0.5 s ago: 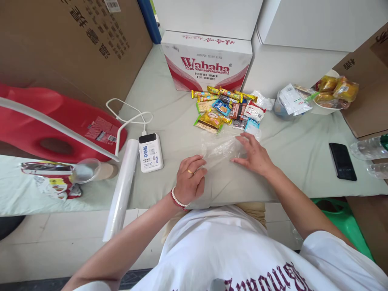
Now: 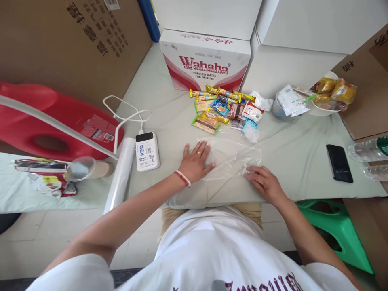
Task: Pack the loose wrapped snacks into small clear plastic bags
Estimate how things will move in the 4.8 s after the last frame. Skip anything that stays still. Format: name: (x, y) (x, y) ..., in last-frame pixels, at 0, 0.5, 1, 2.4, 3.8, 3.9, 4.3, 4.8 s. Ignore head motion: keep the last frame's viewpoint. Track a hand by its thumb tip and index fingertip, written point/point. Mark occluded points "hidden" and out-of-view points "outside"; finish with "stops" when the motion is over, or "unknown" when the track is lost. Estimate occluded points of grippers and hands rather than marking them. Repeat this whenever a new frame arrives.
green-edged cracker packets: (205, 127) (205, 127) (205, 127) (206, 106) (214, 169) stops
clear plastic bag: (229, 160) (223, 169) (219, 173) (214, 163) (214, 163) (215, 164) (213, 160) (211, 157)
left hand: (214, 164)/(212, 147) (199, 169)/(204, 155) (197, 182)/(200, 162) (194, 175)/(195, 159) (183, 194)/(197, 185) (186, 202)/(195, 185) (184, 169)/(183, 173) (194, 175)/(204, 167)
right hand: (250, 179)/(243, 178) (240, 169)/(229, 165) (212, 143)/(208, 144) (209, 116)/(211, 105) (224, 196)/(219, 172) (233, 202)/(228, 181) (237, 161)/(235, 162) (210, 142)/(209, 136)

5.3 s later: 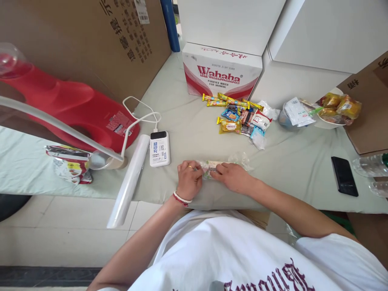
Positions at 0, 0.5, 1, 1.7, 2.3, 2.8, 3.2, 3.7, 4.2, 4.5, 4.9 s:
green-edged cracker packets: (216, 168) (220, 168) (224, 169) (216, 165) (218, 165) (261, 146) (287, 134) stops
clear plastic bag: (222, 166) (222, 167) (229, 168) (217, 165) (219, 164) (261, 146) (287, 134) stops
clear plastic bag: (258, 141) (258, 141) (258, 141) (258, 141) (258, 141) (258, 141) (258, 141) (258, 139) (240, 174) (234, 174) (228, 171)
left hand: (197, 173)/(205, 174) (196, 167)/(194, 171) (223, 171)/(224, 165) (219, 173)/(220, 174) (212, 165)/(209, 168) (215, 170)/(212, 171) (200, 176)/(200, 178) (199, 182)/(201, 183) (228, 155)/(231, 162) (227, 164)/(227, 167) (221, 169)/(221, 176)
right hand: (221, 177)/(212, 175) (225, 182)/(212, 175) (238, 165)/(239, 156) (221, 162)/(218, 166) (214, 182)/(212, 163) unknown

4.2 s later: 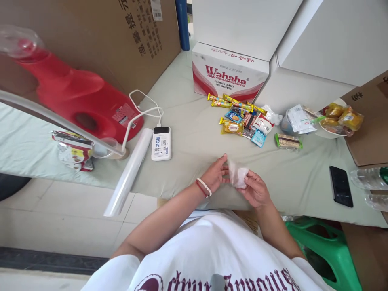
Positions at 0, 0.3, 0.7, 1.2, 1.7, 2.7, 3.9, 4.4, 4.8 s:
clear plastic bag: (238, 175) (232, 174) (227, 170) (221, 171) (218, 170) (225, 170) (231, 177) stops
left hand: (228, 155)/(231, 163) (226, 164)/(226, 167) (220, 168)/(219, 175) (218, 169)/(216, 177) (201, 157)/(200, 162) (224, 186)/(227, 186) (214, 164)/(210, 168) (212, 150)/(209, 158) (210, 163)/(211, 158)
right hand: (244, 176)/(240, 174) (249, 172)/(247, 172) (240, 160)/(238, 160) (236, 157)/(234, 161) (243, 172)/(246, 174) (235, 168)/(237, 162) (252, 160)/(249, 166) (254, 162)/(251, 167) (248, 159)/(246, 164)

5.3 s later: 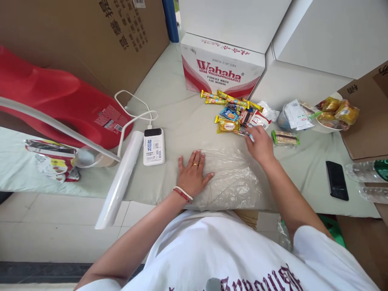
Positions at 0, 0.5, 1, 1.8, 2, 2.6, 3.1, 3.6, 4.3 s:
yellow wrapped cake: (229, 127) (229, 147) (221, 172) (221, 172) (221, 172) (221, 171) (221, 169) (224, 172) (215, 171)
clear plastic bag: (229, 176) (229, 176) (222, 177) (221, 167) (224, 167) (226, 168) (225, 167) (232, 169) (214, 170)
left hand: (212, 172)/(206, 154) (211, 171)/(205, 153) (198, 207)/(202, 198) (194, 157)/(193, 160) (188, 160)/(191, 154) (214, 161)/(215, 162) (207, 159)/(201, 150) (216, 171)/(222, 167) (198, 163)/(205, 163)
right hand: (246, 137)/(245, 131) (233, 153)/(230, 139) (241, 204)/(236, 190) (248, 157)/(246, 159) (238, 147)/(236, 142) (224, 151)/(223, 150) (222, 155)/(218, 156) (223, 155)/(220, 156) (228, 180)/(217, 176)

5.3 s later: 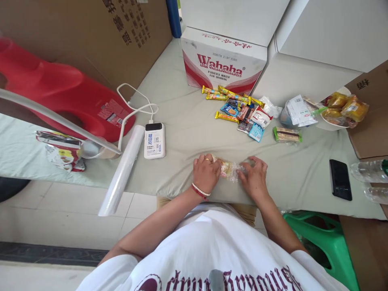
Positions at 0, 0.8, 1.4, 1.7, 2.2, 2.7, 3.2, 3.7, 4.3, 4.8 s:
yellow wrapped cake: (224, 169) (218, 163) (257, 161) (282, 151) (277, 139) stops
clear plastic bag: (228, 170) (219, 163) (257, 161) (282, 151) (277, 139) stops
clear plastic bag: (275, 111) (275, 111) (275, 111) (275, 111) (275, 111) (284, 98) (246, 144) (209, 158) (214, 161) (216, 161)
folded clear plastic bag: hidden hidden hidden hidden hidden (284, 101) (248, 144) (246, 150) (265, 127) (265, 127)
left hand: (220, 163)/(220, 163) (214, 161)/(212, 158) (228, 188)/(234, 169) (195, 184)/(202, 178) (173, 180)/(176, 178) (173, 180)/(177, 177) (180, 178)/(183, 179) (211, 159)/(209, 162) (210, 165)/(205, 158) (216, 169)/(217, 167)
right hand: (241, 169)/(242, 164) (224, 159)/(221, 161) (263, 166)/(264, 159) (284, 154)/(290, 152) (285, 124)/(284, 123) (275, 102)/(283, 106) (251, 151)/(251, 149) (250, 155)/(248, 156) (219, 163)/(222, 164) (220, 161)/(225, 167)

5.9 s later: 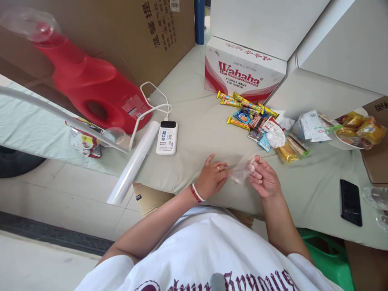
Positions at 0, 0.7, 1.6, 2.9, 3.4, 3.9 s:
clear plastic bag: (241, 171) (234, 165) (236, 173) (223, 178) (222, 170) (218, 159)
left hand: (228, 176)/(235, 174) (231, 169)/(230, 168) (230, 167)/(232, 167) (227, 163)/(227, 168) (211, 151)/(212, 157) (199, 146)/(203, 152)
right hand: (254, 164)/(256, 162) (247, 156)/(250, 157) (262, 165)/(260, 169) (233, 166)/(233, 164) (247, 157)/(249, 160) (223, 165)/(226, 167)

